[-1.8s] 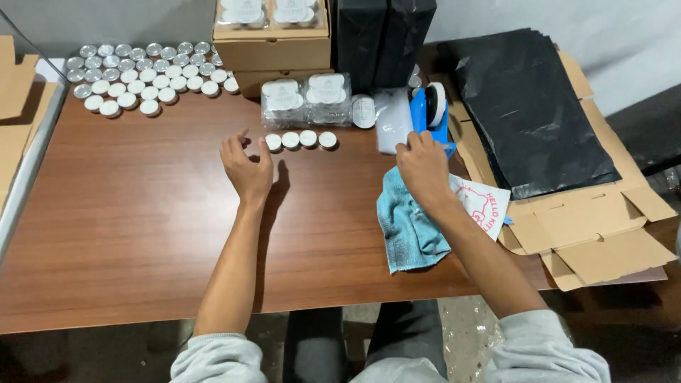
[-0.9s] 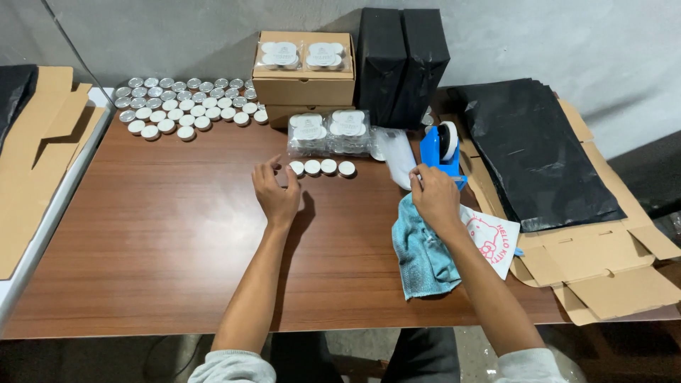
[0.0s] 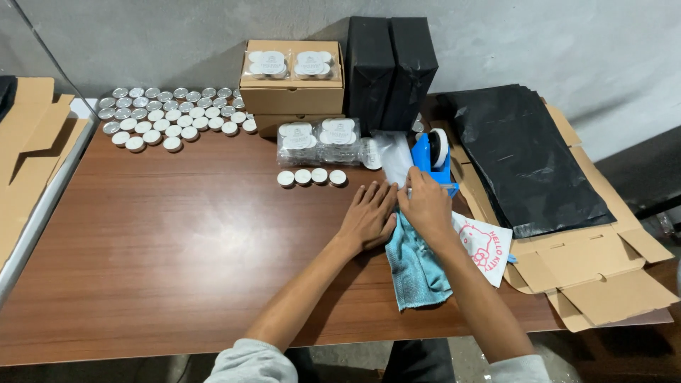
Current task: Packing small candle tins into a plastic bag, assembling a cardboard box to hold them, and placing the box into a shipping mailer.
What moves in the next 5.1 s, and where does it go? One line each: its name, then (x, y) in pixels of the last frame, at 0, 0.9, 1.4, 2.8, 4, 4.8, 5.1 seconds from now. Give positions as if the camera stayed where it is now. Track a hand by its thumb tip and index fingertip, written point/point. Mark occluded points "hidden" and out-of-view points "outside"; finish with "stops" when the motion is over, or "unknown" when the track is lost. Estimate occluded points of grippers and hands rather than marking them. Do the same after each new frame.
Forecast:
clear plastic bag: (395, 160) (280, 222) (302, 197) (324, 201) (283, 191) (303, 188) (307, 190)
small white candle tin: (337, 178) (337, 178) (348, 178) (322, 215) (274, 206) (286, 206) (287, 210)
small white candle tin: (319, 176) (319, 176) (319, 176) (319, 176) (319, 176) (359, 170) (352, 178)
left hand: (396, 215)/(396, 186) (250, 209)/(248, 203) (281, 192)/(276, 190) (301, 209)/(307, 199) (276, 198)/(278, 193) (291, 201)/(288, 189) (291, 205)/(290, 196)
right hand: (405, 189)/(410, 187) (348, 198)/(341, 188) (344, 189)/(352, 171) (351, 236)/(349, 208) (334, 187)/(334, 176) (352, 182)/(359, 157) (350, 190)/(349, 166)

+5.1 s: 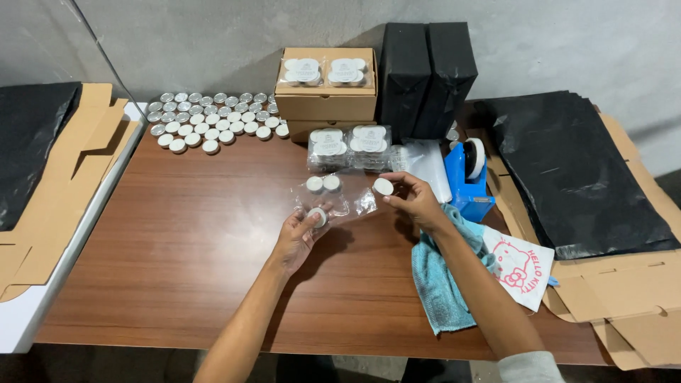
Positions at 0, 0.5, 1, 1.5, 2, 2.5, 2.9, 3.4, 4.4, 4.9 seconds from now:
clear plastic bag: (336, 199) (346, 207) (352, 216) (351, 217) (284, 185) (317, 194) (346, 204) (359, 208) stops
small white candle tin: (316, 217) (324, 223) (337, 231) (332, 235) (286, 208) (303, 214) (327, 221) (339, 223) stops
small white candle tin: (383, 187) (376, 199) (354, 222) (327, 216) (272, 196) (293, 197) (323, 202) (337, 203) stops
small white candle tin: (331, 183) (331, 183) (331, 183) (331, 183) (331, 183) (351, 194) (387, 191) (392, 197) (406, 197) (401, 199)
small white candle tin: (314, 184) (314, 184) (314, 184) (314, 184) (314, 184) (354, 198) (383, 207) stops
left hand: (321, 213)/(320, 203) (328, 216)/(329, 207) (340, 229)/(344, 214) (338, 226)/(343, 214) (271, 192)/(285, 184) (294, 194)/(309, 192) (319, 199)/(336, 206) (337, 199)/(349, 205) (344, 210)/(351, 203) (346, 213)/(353, 207)
right hand: (380, 200)/(380, 176) (377, 212)/(370, 185) (369, 223)/(370, 211) (385, 211)/(370, 204) (354, 208)/(344, 194) (353, 216)/(349, 199) (394, 209)/(389, 185) (397, 209)/(392, 186) (406, 206)/(402, 187) (401, 211)/(397, 190)

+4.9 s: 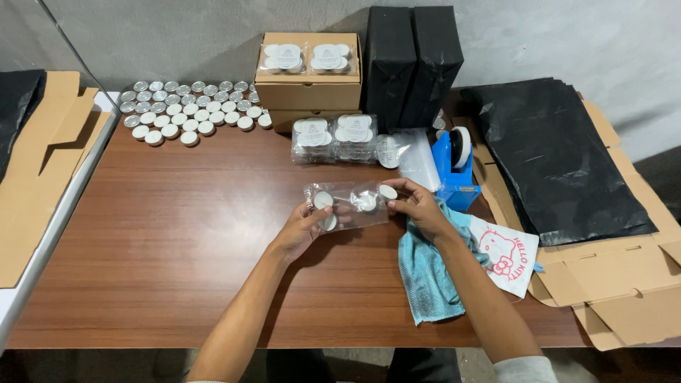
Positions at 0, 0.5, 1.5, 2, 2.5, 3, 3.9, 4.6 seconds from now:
clear plastic bag: (347, 204) (347, 207) (345, 197) (345, 200) (347, 203) (348, 205) (357, 215) (358, 211)
small white candle tin: (328, 221) (330, 222) (328, 223) (327, 222) (328, 224) (329, 224) (337, 233) (337, 232)
small white candle tin: (323, 200) (327, 202) (320, 201) (320, 201) (321, 203) (323, 203) (335, 212) (330, 212)
small white candle tin: (387, 191) (380, 210) (371, 207) (393, 189) (393, 183) (394, 184) (372, 214) (352, 207)
small white candle tin: (366, 202) (366, 203) (346, 215) (345, 216) (346, 218) (346, 220) (356, 229) (356, 227)
left hand: (331, 208)/(339, 201) (335, 209)/(341, 200) (341, 213)/(336, 198) (341, 212)/(339, 199) (342, 215)/(342, 205) (343, 215)/(343, 204) (355, 228)/(350, 218) (349, 217)/(343, 215)
right hand: (387, 204)/(383, 183) (382, 225)/(378, 201) (372, 220)/(379, 199) (390, 201)/(390, 179) (394, 193)/(395, 176) (393, 193)/(394, 177) (377, 228)/(368, 199) (396, 198)/(386, 181)

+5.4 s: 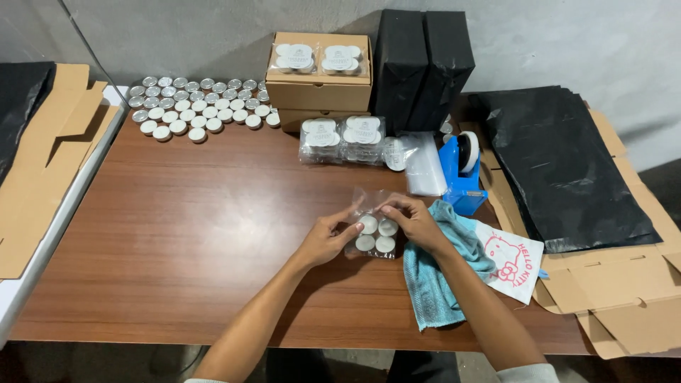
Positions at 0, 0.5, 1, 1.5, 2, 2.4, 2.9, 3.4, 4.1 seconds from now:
clear plastic bag: (373, 226) (370, 218) (369, 220) (369, 218) (368, 218) (366, 223) (364, 228) (363, 229) (359, 215)
small white candle tin: (365, 244) (357, 239) (357, 239) (358, 237) (356, 238) (356, 237) (354, 238) (353, 240) (352, 233)
small white candle tin: (385, 245) (376, 239) (377, 238) (378, 236) (376, 237) (375, 238) (373, 239) (373, 241) (369, 233)
round white paper label: (395, 154) (395, 154) (393, 152) (394, 148) (382, 186) (369, 217) (363, 226) (362, 228) (360, 222)
left hand: (364, 229)/(368, 206) (354, 219)/(367, 208) (353, 218)/(367, 206) (354, 220)/(366, 205) (352, 220)/(364, 208) (354, 219)/(366, 207) (353, 217)/(365, 207) (351, 219)/(361, 207) (339, 206)/(355, 201)
right hand: (380, 209)/(376, 213) (397, 173)/(399, 172) (396, 160)/(398, 158) (410, 149)/(418, 122) (398, 175)/(390, 171) (374, 209)/(376, 204) (371, 222)/(373, 214) (369, 221)/(369, 219) (378, 211)/(374, 194)

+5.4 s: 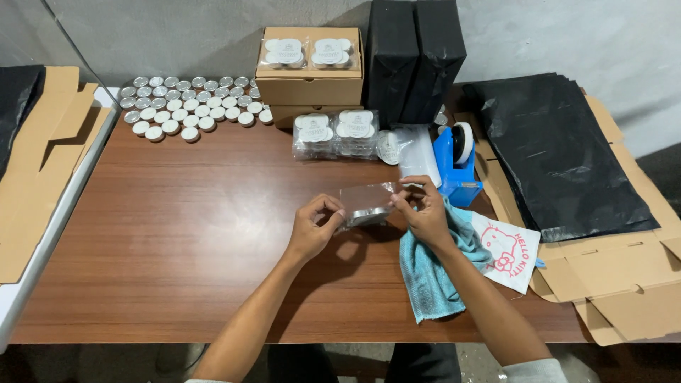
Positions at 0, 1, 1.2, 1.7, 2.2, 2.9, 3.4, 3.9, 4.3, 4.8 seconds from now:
clear plastic bag: (367, 205) (364, 218) (363, 216) (365, 218) (365, 218) (363, 218) (364, 217) (369, 227) (374, 235) (371, 235)
left hand: (343, 212)/(341, 217) (345, 220)/(343, 214) (344, 218)/(344, 210) (347, 221)/(342, 211) (347, 221)/(340, 212) (349, 222)/(346, 208) (349, 220)/(347, 208) (355, 232)/(350, 226) (366, 249)/(352, 244) (362, 246)/(352, 243)
right hand: (393, 197)/(398, 182) (375, 217)/(379, 209) (380, 217)/(382, 209) (430, 176)/(434, 171) (473, 171)/(471, 169) (477, 188)/(475, 192) (474, 190)/(468, 193) (451, 203)/(450, 204) (373, 220)/(369, 219) (368, 232)/(371, 225)

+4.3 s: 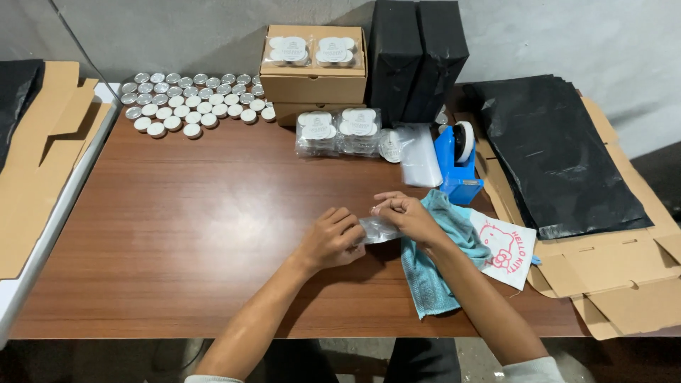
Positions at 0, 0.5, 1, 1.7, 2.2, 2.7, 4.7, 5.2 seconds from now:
clear plastic bag: (377, 230) (373, 230) (346, 193) (309, 119) (315, 126) stops
round white paper label: hidden hidden (346, 192) (308, 117) (314, 123) stops
flat cardboard box blank: (603, 256) (603, 256) (603, 256) (603, 256) (603, 256) (611, 259) outside hidden
left hand: (368, 243)/(354, 238) (365, 241)/(354, 238) (329, 193)/(329, 185) (295, 110)/(278, 109) (320, 132)/(310, 120) (306, 201)/(306, 196) (302, 201)/(302, 198) (345, 264)/(326, 227)
right hand: (375, 214)/(371, 214) (370, 227)/(373, 220) (399, 202)/(402, 197) (480, 263)/(479, 264) (570, 252)/(576, 252) (626, 254)/(676, 274) outside unknown

